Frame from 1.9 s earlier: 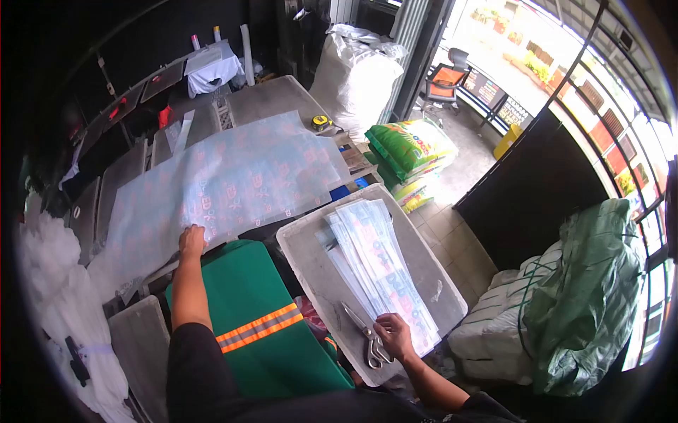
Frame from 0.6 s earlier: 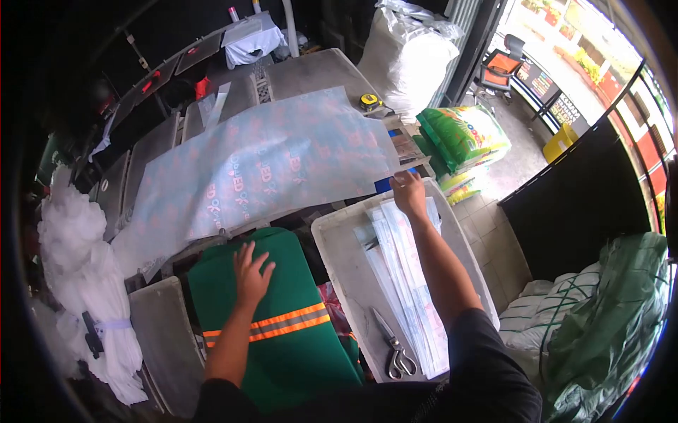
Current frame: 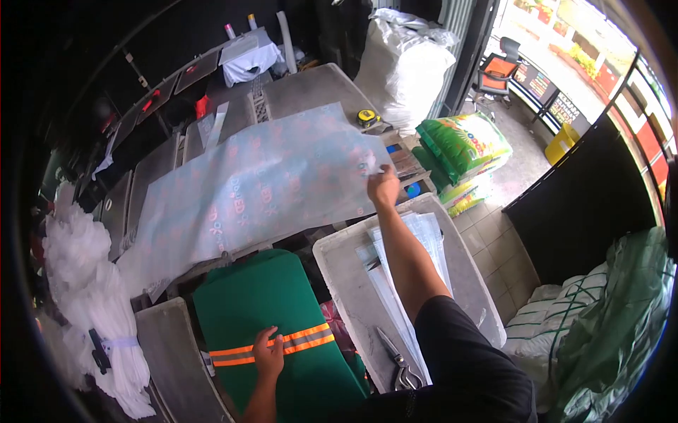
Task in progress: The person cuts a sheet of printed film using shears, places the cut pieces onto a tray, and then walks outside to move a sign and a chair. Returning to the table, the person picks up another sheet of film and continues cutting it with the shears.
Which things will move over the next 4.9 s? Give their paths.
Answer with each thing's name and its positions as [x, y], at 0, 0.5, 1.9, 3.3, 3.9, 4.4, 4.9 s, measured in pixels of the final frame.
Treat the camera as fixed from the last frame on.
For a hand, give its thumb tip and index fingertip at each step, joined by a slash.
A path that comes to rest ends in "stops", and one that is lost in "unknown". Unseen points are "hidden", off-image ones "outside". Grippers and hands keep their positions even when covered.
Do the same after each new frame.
translucent printed film sheet: [260, 185] [296, 284] outside outside [198, 413] [228, 419] outside
left hand: [279, 334]/[274, 326] [210, 274]/[247, 253] [254, 397]/[237, 388] [116, 412]/[115, 408] [133, 402]/[132, 399] outside [388, 406]/[386, 401]
right hand: [368, 174]/[381, 166] [510, 231]/[521, 183] outside outside [332, 407]/[339, 397] [355, 404]/[367, 395] [472, 407]/[479, 392]

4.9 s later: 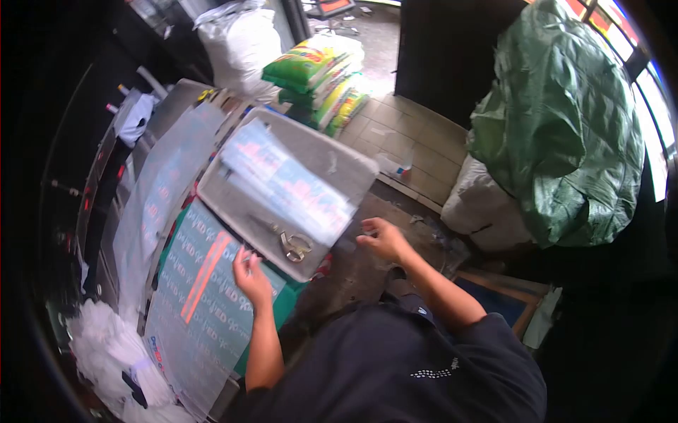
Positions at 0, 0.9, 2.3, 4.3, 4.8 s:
black metal gate: [450, 53] [450, 53] [516, 34] [598, 131] hidden
left hand: [248, 254]/[248, 251] outside/[421, 1] [385, 27]/[378, 29] [509, 28]/[508, 29] [460, 39]/[457, 41]
right hand: [359, 237]/[365, 221] [478, 7]/[481, 11] outside [555, 66]/[558, 70] [483, 15]/[483, 16]

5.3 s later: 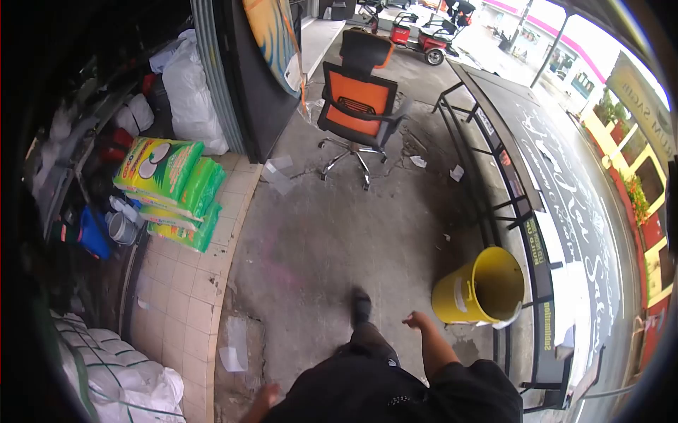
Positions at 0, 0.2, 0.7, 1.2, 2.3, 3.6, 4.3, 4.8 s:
orange and black office chair: [358, 108] [358, 108] [358, 108] [358, 108] [354, 105] [368, 219] [343, 250] [343, 250]
left hand: [274, 381]/[275, 381] [275, 369]/[273, 371] [222, 237]/[221, 241] [216, 239]/[212, 241] [252, 207]/[252, 211] [223, 349]/[222, 351] [165, 384]/[166, 388] [141, 346]/[147, 356]
right hand: [399, 320]/[406, 316] [360, 260]/[367, 257] [273, 183]/[274, 179] [305, 90]/[309, 89] [339, 84]/[341, 84] [411, 241]/[413, 233] [162, 255]/[166, 249] [149, 248]/[155, 243]

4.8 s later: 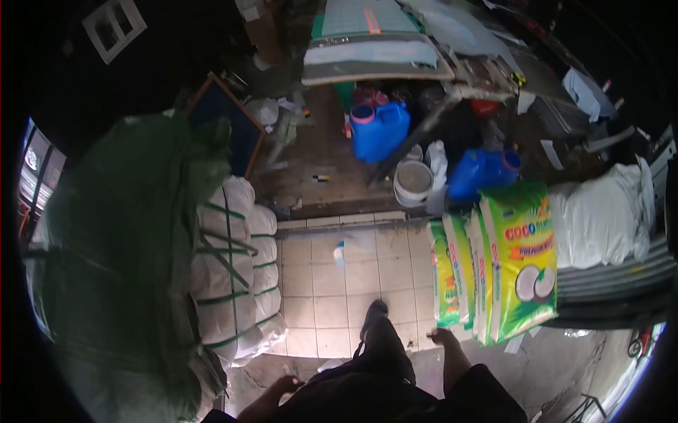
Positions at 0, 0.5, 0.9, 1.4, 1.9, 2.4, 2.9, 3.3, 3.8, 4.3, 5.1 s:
metal shears: hidden [338, 40] [338, 40] [338, 40] [343, 42] [342, 36] [308, 33] [295, 24] [295, 26] [309, 21] [316, 16]
left hand: [303, 377]/[296, 380] [314, 232]/[311, 230] [280, 74]/[279, 81] [276, 111]/[279, 116] [253, 63]/[251, 66] [296, 29]/[301, 29] [325, 22]/[337, 18] [326, 17]/[338, 13] [329, 18]/[338, 17] [322, 17]/[333, 12] [321, 17]/[323, 15]
right hand: [424, 334]/[432, 330] [366, 184]/[371, 183] [422, 152]/[429, 159] [333, 33]/[337, 37] [328, 43]/[331, 47] [327, 37]/[333, 41] [303, 31]/[303, 37] [286, 24]/[288, 28] [287, 25]/[285, 32] [304, 20]/[301, 26] [313, 13]/[310, 20]

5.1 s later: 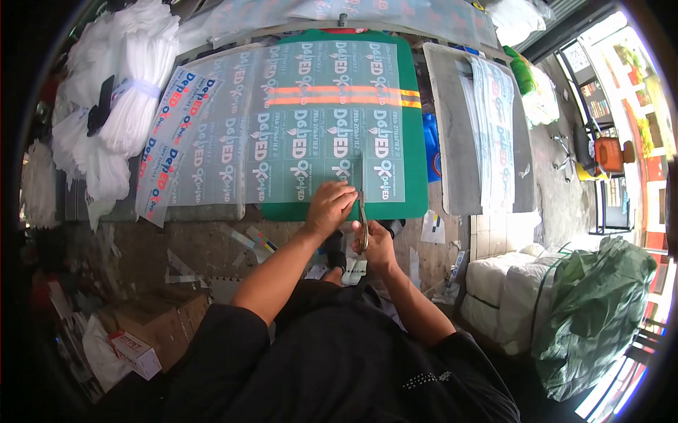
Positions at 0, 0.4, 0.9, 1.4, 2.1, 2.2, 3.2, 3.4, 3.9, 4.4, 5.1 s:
translucent printed film sheet: [270, 129] [271, 127] [273, 126] [272, 123] [271, 121] [271, 120] [272, 114] [272, 114] [270, 114] [264, 112] [259, 125]
metal shears: [362, 209] [364, 195] [365, 179] [363, 166] [364, 136] [363, 131] [360, 78] [361, 74] [359, 62] outside [416, 236]
left hand: [353, 199]/[355, 193] [358, 221]/[364, 193] [359, 222]/[364, 194] [364, 222]/[361, 192] [365, 221]/[367, 192] [365, 221]/[368, 190] [365, 220]/[369, 187] [366, 220]/[370, 188] [366, 218]/[369, 188] [369, 221]/[371, 189] [332, 192]/[320, 162]
right hand: [354, 219]/[355, 229] [359, 206]/[358, 219] [358, 194]/[361, 205] [358, 180]/[360, 194] [356, 147]/[359, 164] [356, 141]/[359, 159] [356, 83]/[358, 102] [355, 81]/[356, 98] [354, 64]/[354, 82] outside [401, 256]/[405, 257]

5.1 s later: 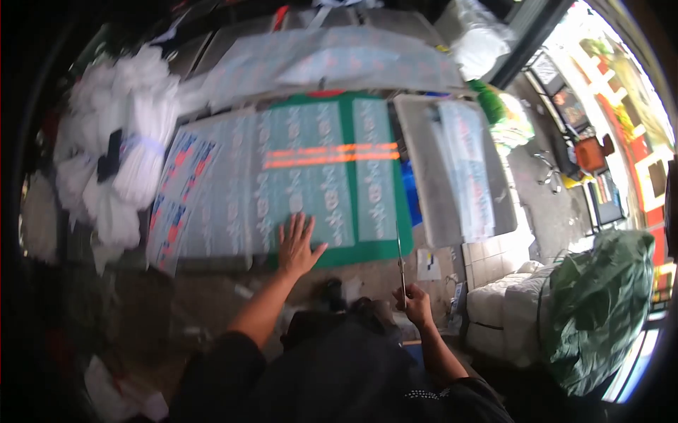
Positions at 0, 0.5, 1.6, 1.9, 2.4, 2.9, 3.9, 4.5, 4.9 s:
metal shears: [403, 270] [344, 289] [331, 265] [333, 261] [330, 245] [327, 231] [321, 209] [318, 187] [313, 161]
left hand: [326, 241]/[313, 215] [315, 238]/[308, 216] [327, 262]/[325, 245] [331, 267]/[332, 238] [327, 264]/[332, 237] [331, 267]/[328, 238] [332, 266]/[325, 243] [331, 262]/[330, 234] [331, 264]/[331, 233]
right hand: [393, 289]/[396, 291] [341, 307]/[341, 307] [327, 273]/[332, 286] [328, 274]/[335, 286] [324, 258]/[330, 267] [321, 243]/[327, 253] [316, 217]/[320, 229] [312, 194]/[318, 208] [309, 164]/[313, 180]

